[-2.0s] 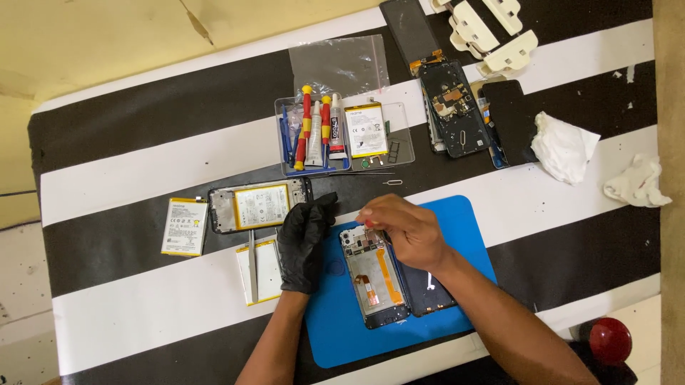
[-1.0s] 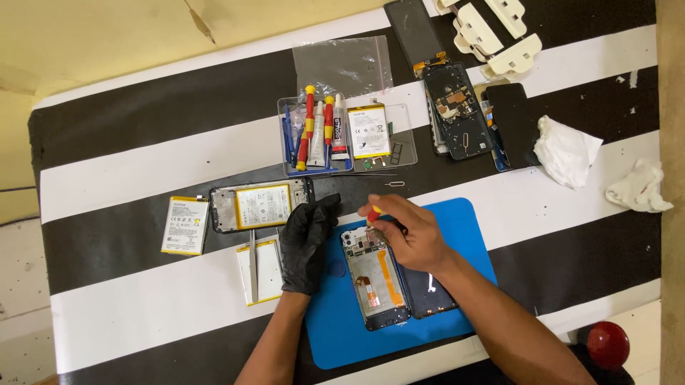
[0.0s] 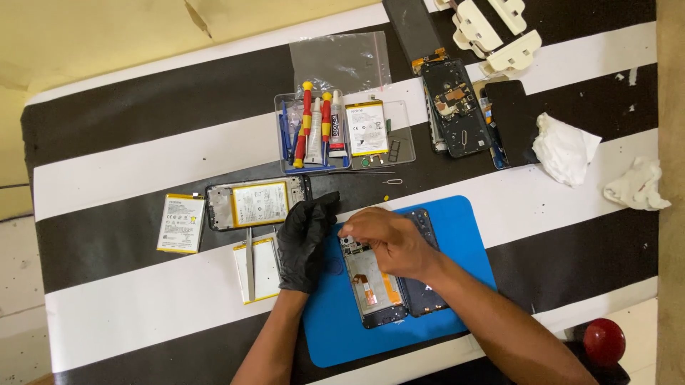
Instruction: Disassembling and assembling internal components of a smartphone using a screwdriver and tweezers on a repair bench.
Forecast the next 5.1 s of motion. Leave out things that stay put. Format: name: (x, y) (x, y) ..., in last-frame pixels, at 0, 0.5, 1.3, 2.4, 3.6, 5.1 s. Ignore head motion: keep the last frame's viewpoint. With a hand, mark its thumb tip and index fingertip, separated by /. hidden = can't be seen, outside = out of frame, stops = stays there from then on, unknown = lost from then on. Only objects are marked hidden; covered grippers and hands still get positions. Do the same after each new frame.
red and yellow precision screwdriver: hidden hidden (343, 240) (345, 231) (355, 219) (349, 222)
right hand: (354, 232)/(342, 227) (355, 234)/(339, 237) (353, 234)/(338, 239) (342, 225)/(334, 224) (359, 214)/(344, 208) (351, 220)/(341, 210)

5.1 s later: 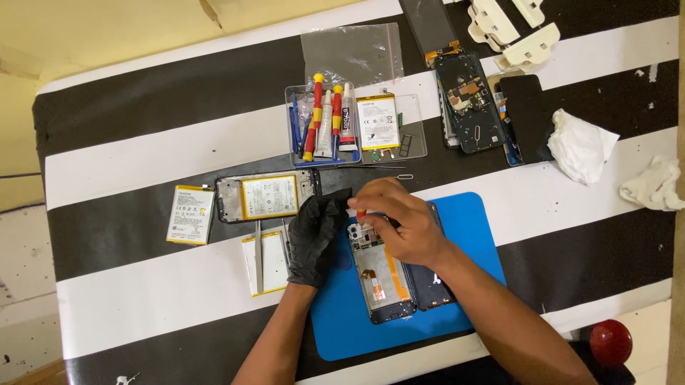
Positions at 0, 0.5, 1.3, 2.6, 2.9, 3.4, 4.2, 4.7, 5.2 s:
left hand: (350, 213)/(336, 192) (348, 213)/(338, 193) (343, 209)/(333, 191) (340, 209)/(331, 194) (344, 203)/(336, 188) (345, 213)/(335, 191) (353, 213)/(353, 199) (330, 204)/(337, 185) (319, 203)/(323, 188)
right hand: (362, 214)/(352, 204) (365, 212)/(351, 199) (365, 214)/(350, 201) (364, 213)/(358, 187) (358, 217)/(351, 207) (354, 217)/(339, 213) (353, 221)/(340, 207) (345, 225)/(342, 206) (352, 218)/(347, 200)

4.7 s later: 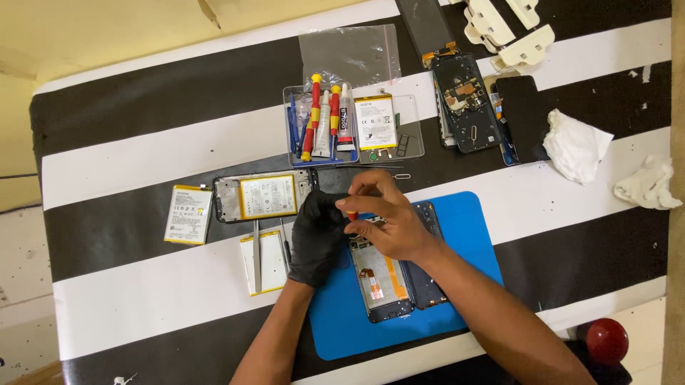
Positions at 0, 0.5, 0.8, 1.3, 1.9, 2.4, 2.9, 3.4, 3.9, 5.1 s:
left hand: (329, 204)/(335, 185) (317, 203)/(321, 188) (317, 205)/(319, 191) (318, 203)/(318, 189) (317, 199)/(315, 186) (317, 201)/(317, 187) (325, 201)/(319, 183) stops
right hand: (344, 224)/(340, 205) (350, 217)/(345, 199) (353, 216)/(345, 200) (352, 219)/(348, 206) (353, 217)/(346, 199) (358, 211)/(351, 193) (363, 210)/(352, 190) (356, 213)/(353, 186) (349, 218)/(347, 186) (345, 223)/(329, 224)

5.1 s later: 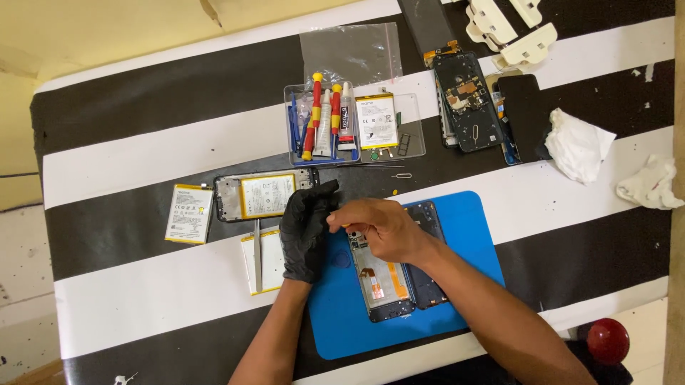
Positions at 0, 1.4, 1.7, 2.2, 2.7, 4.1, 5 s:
red and yellow precision screwdriver: (346, 226) (324, 309) (347, 232) (357, 208) (354, 214) (352, 216) (348, 213)
right hand: (347, 222)/(330, 223) (330, 291)/(318, 299) (344, 237)/(334, 221) (353, 219)/(355, 193) (352, 222)/(353, 204) (352, 219)/(352, 204) (353, 216)/(345, 200)

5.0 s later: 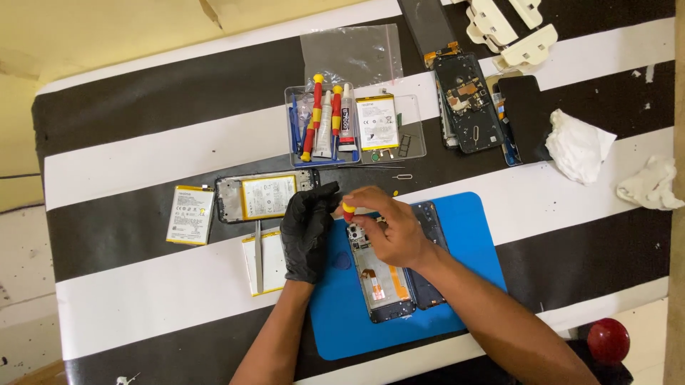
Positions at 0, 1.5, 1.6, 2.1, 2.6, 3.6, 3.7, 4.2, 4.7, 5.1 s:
red and yellow precision screwdriver: (348, 214) (351, 215) (352, 214) (351, 214) (356, 209) (351, 219) (348, 223) (353, 228) (351, 221) (351, 227)
right hand: (353, 217)/(345, 201) (352, 227)/(349, 199) (353, 227)/(351, 198) (348, 227)/(348, 198) (347, 223)/(356, 193) (355, 220)/(347, 205) (347, 227)/(339, 210) (345, 227)/(341, 214) (350, 227)/(345, 209) (349, 232)/(345, 217)

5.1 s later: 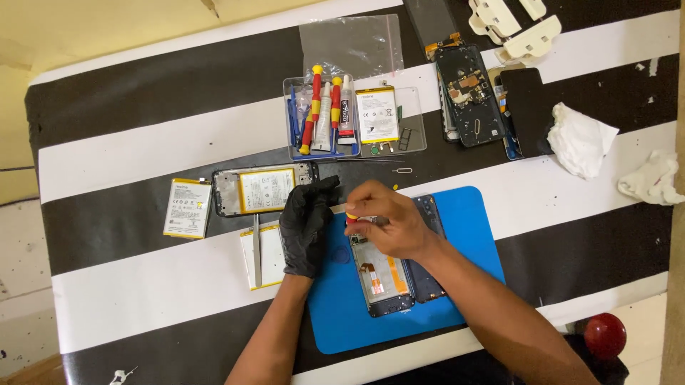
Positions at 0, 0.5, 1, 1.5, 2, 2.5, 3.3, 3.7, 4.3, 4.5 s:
red and yellow precision screwdriver: (351, 220) (354, 221) (351, 218) (353, 211) (347, 215) (349, 218) (349, 215) (364, 194) (383, 183) (384, 184)
left hand: (327, 199)/(320, 181) (329, 202)/(315, 180) (325, 201)/(314, 181) (328, 200)/(325, 183) (326, 200)/(321, 183) (331, 202)/(319, 179) (330, 202)/(313, 176) (328, 196)/(327, 182) (369, 227)/(367, 206) (368, 230)/(366, 207)
right hand: (349, 226)/(346, 211) (350, 221)/(344, 212) (347, 225)/(342, 210) (349, 212)/(348, 194) (345, 223)/(340, 207) (343, 222)/(341, 207) (349, 221)/(339, 205) (356, 211)/(363, 175) (374, 198)/(385, 158) (376, 199)/(385, 160)

